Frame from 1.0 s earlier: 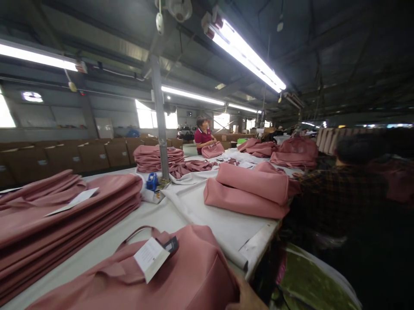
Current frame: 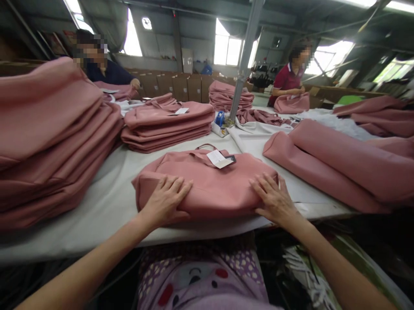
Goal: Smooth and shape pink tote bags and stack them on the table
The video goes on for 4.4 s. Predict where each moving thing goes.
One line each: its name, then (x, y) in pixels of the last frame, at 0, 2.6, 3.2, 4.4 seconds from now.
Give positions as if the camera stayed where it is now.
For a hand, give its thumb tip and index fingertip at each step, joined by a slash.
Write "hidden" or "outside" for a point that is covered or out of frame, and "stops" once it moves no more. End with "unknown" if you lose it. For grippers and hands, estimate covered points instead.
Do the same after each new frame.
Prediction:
left hand: (188, 212)/(189, 184) (151, 193)/(148, 183) (177, 201)/(180, 191) (216, 208)/(223, 189)
right hand: (253, 207)/(253, 180) (258, 189)/(245, 185) (259, 192)/(246, 185) unknown

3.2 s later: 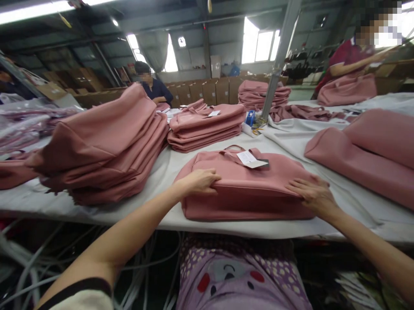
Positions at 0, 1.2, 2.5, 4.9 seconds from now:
pink tote bag with tag: (245, 183) (234, 180) (239, 172) (270, 165)
left hand: (216, 194)/(217, 186) (253, 206)/(259, 188) (297, 220)/(311, 195) unknown

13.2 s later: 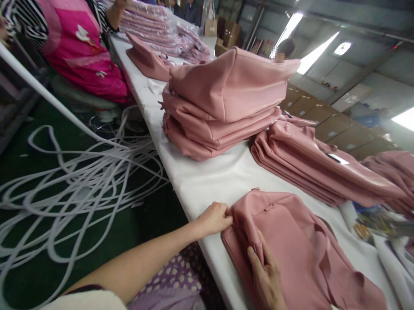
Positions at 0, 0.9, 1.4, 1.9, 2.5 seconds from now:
pink tote bag with tag: (294, 257) (298, 260) (297, 258) (299, 259) (301, 263)
left hand: (229, 217)/(229, 220) (231, 223)/(228, 226) (234, 224)/(231, 224) (223, 214)/(224, 219) (231, 211)/(232, 211)

